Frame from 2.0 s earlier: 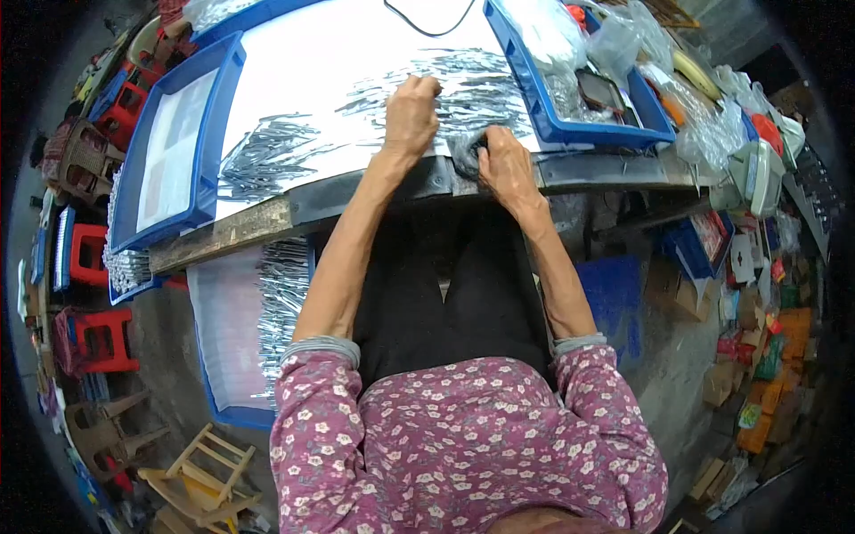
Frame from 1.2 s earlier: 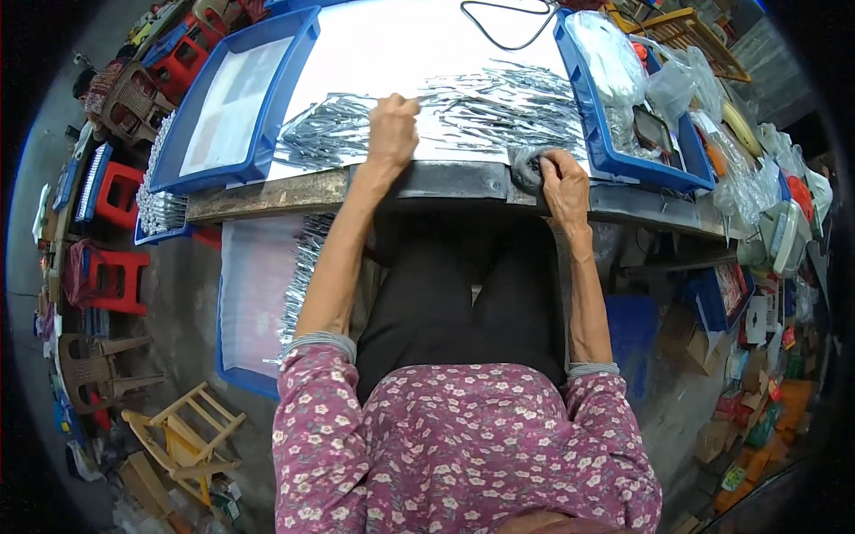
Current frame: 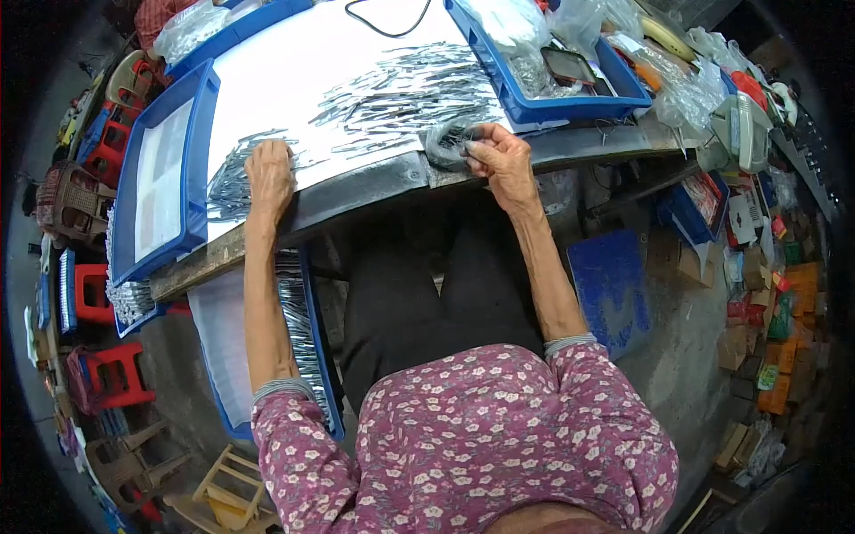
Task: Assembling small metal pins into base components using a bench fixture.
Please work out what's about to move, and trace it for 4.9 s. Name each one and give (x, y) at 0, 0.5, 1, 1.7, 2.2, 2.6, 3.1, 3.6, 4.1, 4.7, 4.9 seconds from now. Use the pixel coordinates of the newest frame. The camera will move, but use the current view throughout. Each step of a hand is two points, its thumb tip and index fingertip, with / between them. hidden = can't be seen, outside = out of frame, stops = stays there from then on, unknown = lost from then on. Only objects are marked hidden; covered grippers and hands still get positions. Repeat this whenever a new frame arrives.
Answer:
thin metal strip: hidden (445, 168) (455, 184) (454, 195) (458, 204) (462, 211) (460, 213) (459, 215) (458, 219) stops
left hand: (286, 159)/(287, 154) (435, 180)/(439, 180) (445, 197)/(450, 198) (446, 204)/(451, 205) unknown
right hand: (472, 143)/(471, 136) (469, 151)/(463, 147) (476, 157)/(469, 150) (469, 169)/(464, 164) (469, 179)/(467, 181) (475, 186)/(472, 187) (471, 195)/(467, 195) (470, 196)/(466, 197) (470, 200)/(465, 201) (464, 205)/(462, 206) (463, 210)/(463, 210)

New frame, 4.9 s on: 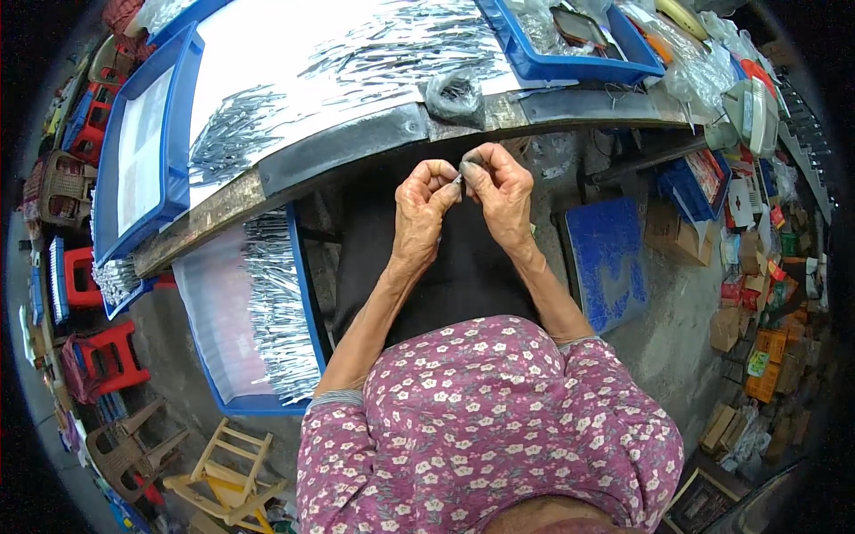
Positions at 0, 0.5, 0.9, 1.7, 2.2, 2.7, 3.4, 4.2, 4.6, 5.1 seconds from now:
thin metal strip: hidden hidden hidden hidden hidden hidden (433, 125) (439, 149) (441, 158) (445, 159)
left hand: (461, 186)/(457, 174) (458, 187)/(452, 176) (456, 177)/(448, 166) (400, 41)/(411, 33) (395, 48)/(408, 36) (295, 117)/(299, 111) (421, 134)/(430, 132) (428, 159)/(435, 154) (432, 168)/(436, 164) (437, 167)/(439, 165)
right hand: (464, 165)/(464, 165) (473, 163)/(469, 164) (462, 162)/(460, 163) (455, 90)/(459, 84) (466, 85)/(469, 81) (480, 90)/(475, 81) (465, 103)/(454, 101) (458, 117)/(447, 117) (452, 128)/(444, 132) (461, 134)/(449, 142)

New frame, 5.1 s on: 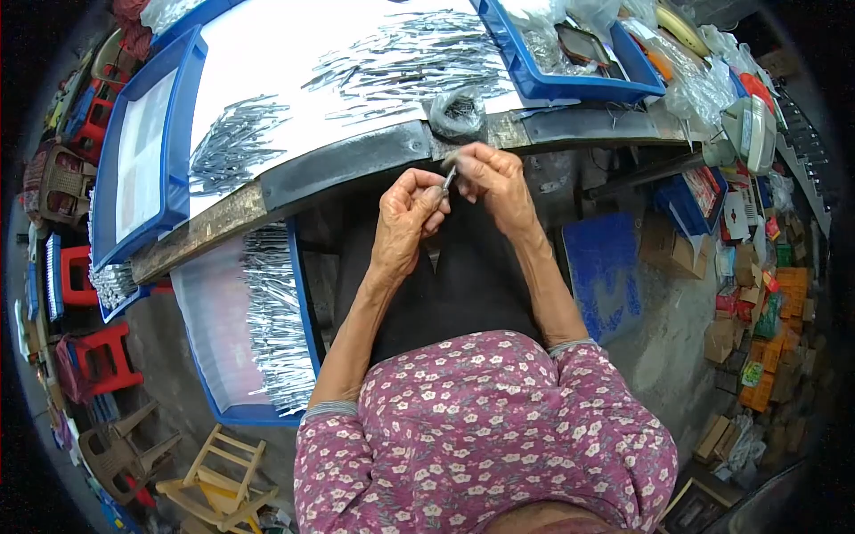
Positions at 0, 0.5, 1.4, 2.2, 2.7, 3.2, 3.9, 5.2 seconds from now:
thin metal strip: (449, 179) (396, 89) hidden hidden hidden hidden hidden hidden
thin metal strip: hidden hidden hidden (311, 89) (448, 152) (457, 170) (451, 183) hidden
left hand: (441, 187)/(443, 185) (391, 96)/(394, 90) (382, 65)/(395, 51) (307, 102)/(308, 98) (441, 164)/(444, 159) (452, 186)/(454, 179) (449, 194)/(451, 190) (401, 49)/(409, 40)
right hand: (466, 154)/(453, 162) (461, 109)/(465, 100) (465, 107)/(463, 102) (476, 112)/(476, 104) (469, 138)/(463, 133) (477, 143)/(468, 141) (462, 162)/(459, 167) (453, 113)/(456, 110)

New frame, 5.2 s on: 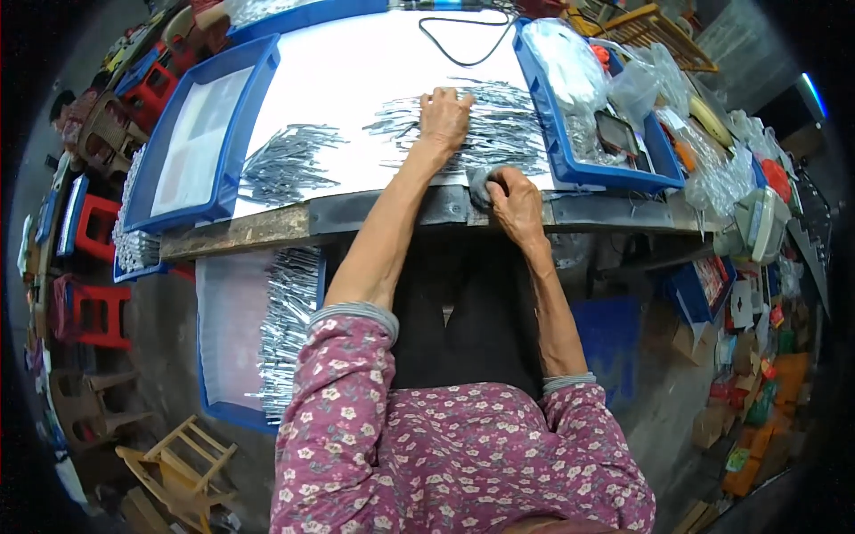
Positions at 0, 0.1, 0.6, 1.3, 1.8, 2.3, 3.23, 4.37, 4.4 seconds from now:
left hand: (458, 113)/(467, 106) (461, 114)/(472, 105) (343, 122)/(349, 111) (319, 123)/(325, 118) (342, 131)/(338, 123) (360, 159)/(352, 138) (369, 133)/(373, 127) (484, 224)/(485, 224) (483, 225)/(484, 224)
right hand: (493, 183)/(497, 181) (495, 182)/(498, 180) (503, 177)/(504, 179) (518, 181)/(518, 182) (515, 180)/(517, 178) (512, 180)/(516, 175) (509, 183)/(515, 169) (511, 199)/(504, 196) (510, 200)/(503, 197)

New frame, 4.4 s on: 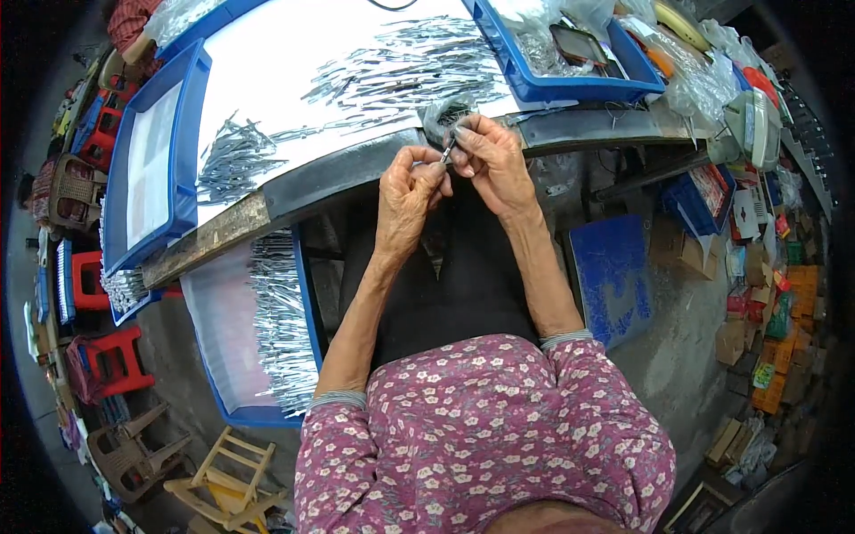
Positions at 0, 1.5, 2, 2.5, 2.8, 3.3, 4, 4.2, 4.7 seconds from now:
left hand: (441, 165)/(443, 164) (417, 92)/(412, 90) (404, 49)/(411, 41) (345, 88)/(350, 78) (295, 134)/(298, 124) (304, 139)/(301, 128) (319, 116)/(319, 109) (354, 108)/(355, 102) (438, 126)/(436, 121)
right hand: (465, 132)/(456, 131) (457, 107)/(454, 110) (461, 113)/(460, 106) (449, 116)/(452, 110) (452, 112)/(455, 109) (466, 110)/(466, 109) (473, 113)/(475, 109) (472, 113)/(475, 109) (461, 141)/(464, 136)

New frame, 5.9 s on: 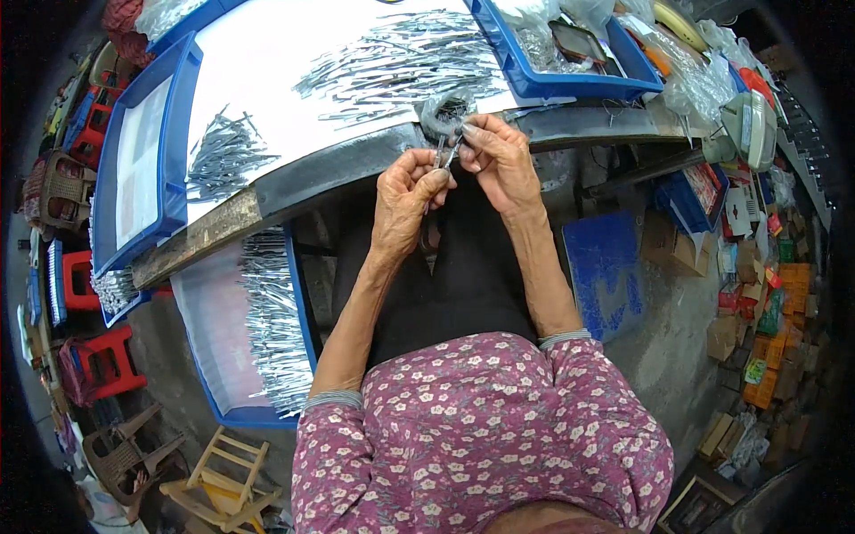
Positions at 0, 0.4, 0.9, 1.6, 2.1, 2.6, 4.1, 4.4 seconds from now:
pair of thin metal strips: (446, 159) (448, 159) (450, 174) (435, 170) (429, 169) (418, 130) (452, 173) (450, 179)
left hand: (445, 170)/(445, 163) (444, 173)/(445, 166) (448, 187)/(450, 181) (435, 182)/(435, 175) (429, 182)/(429, 174) (421, 130)/(420, 126) (452, 185)/(452, 181) (453, 190)/(451, 184)
right hand: (474, 128)/(463, 125) (475, 130)/(466, 129) (470, 149)/(466, 151) (454, 111)/(458, 105) (455, 106)/(461, 104) (454, 132)/(456, 130) (462, 136)/(455, 136) (453, 158)/(453, 156)

